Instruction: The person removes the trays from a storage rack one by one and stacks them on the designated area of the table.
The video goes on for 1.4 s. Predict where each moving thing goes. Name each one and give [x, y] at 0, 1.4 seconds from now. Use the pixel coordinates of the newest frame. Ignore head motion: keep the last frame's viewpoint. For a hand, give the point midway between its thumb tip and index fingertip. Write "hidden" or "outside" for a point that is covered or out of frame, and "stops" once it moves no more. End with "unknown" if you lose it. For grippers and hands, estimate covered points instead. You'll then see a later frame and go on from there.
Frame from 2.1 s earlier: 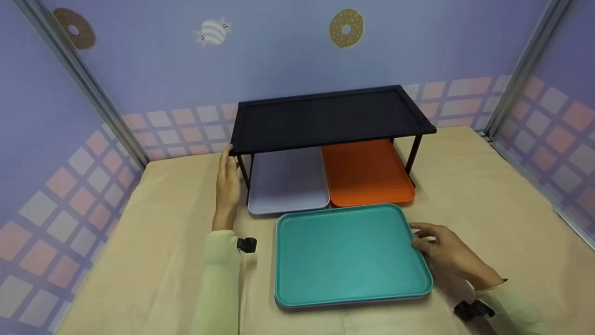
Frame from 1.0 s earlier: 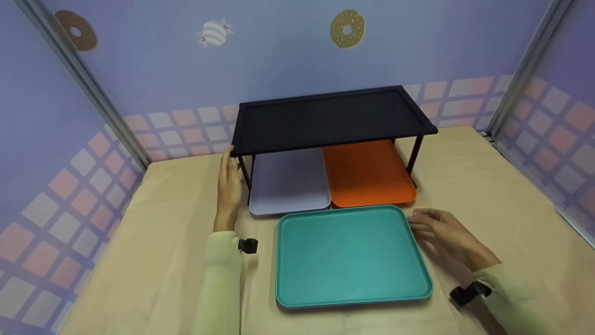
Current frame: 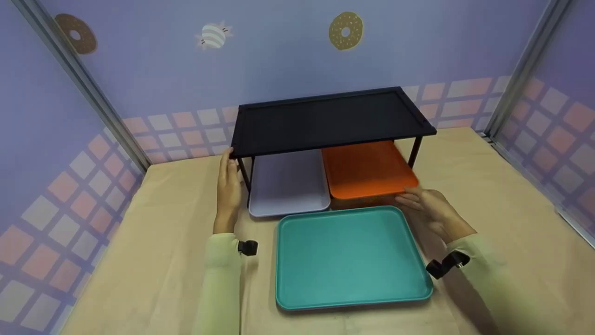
right hand: [403, 185] [394, 163]

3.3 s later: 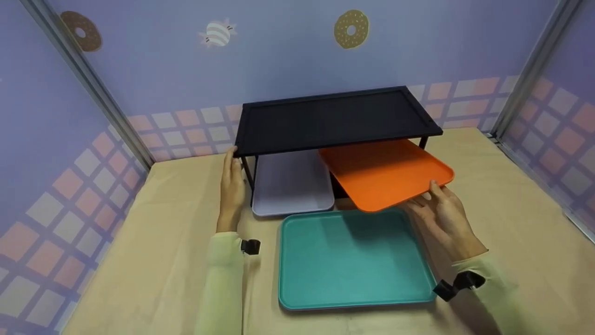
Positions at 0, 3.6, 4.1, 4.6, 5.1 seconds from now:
orange tray: [382, 169] hidden hidden hidden [383, 223]

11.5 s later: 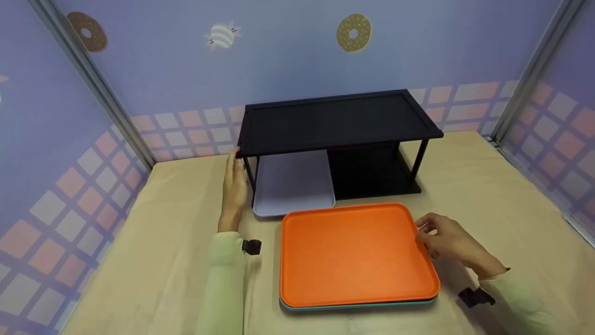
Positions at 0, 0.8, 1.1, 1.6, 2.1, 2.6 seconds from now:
pale lavender tray: [293, 179] [293, 179] [293, 179] [292, 173] [292, 166] [305, 167]
right hand: [411, 228] [352, 186] [328, 189] [328, 182] [308, 172] [327, 171]

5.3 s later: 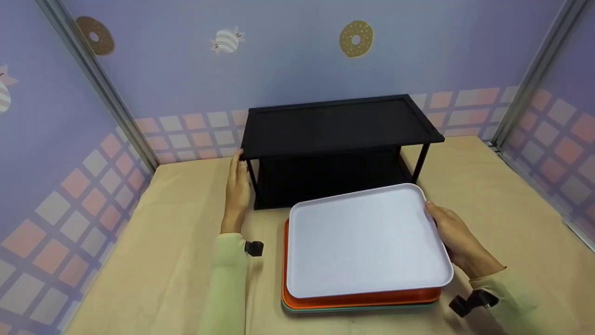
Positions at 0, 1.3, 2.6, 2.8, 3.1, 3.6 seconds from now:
pale lavender tray: [365, 241] [362, 248] [361, 252] stops
right hand: [416, 204] [408, 203] [412, 215] [411, 217] [412, 222] [412, 224]

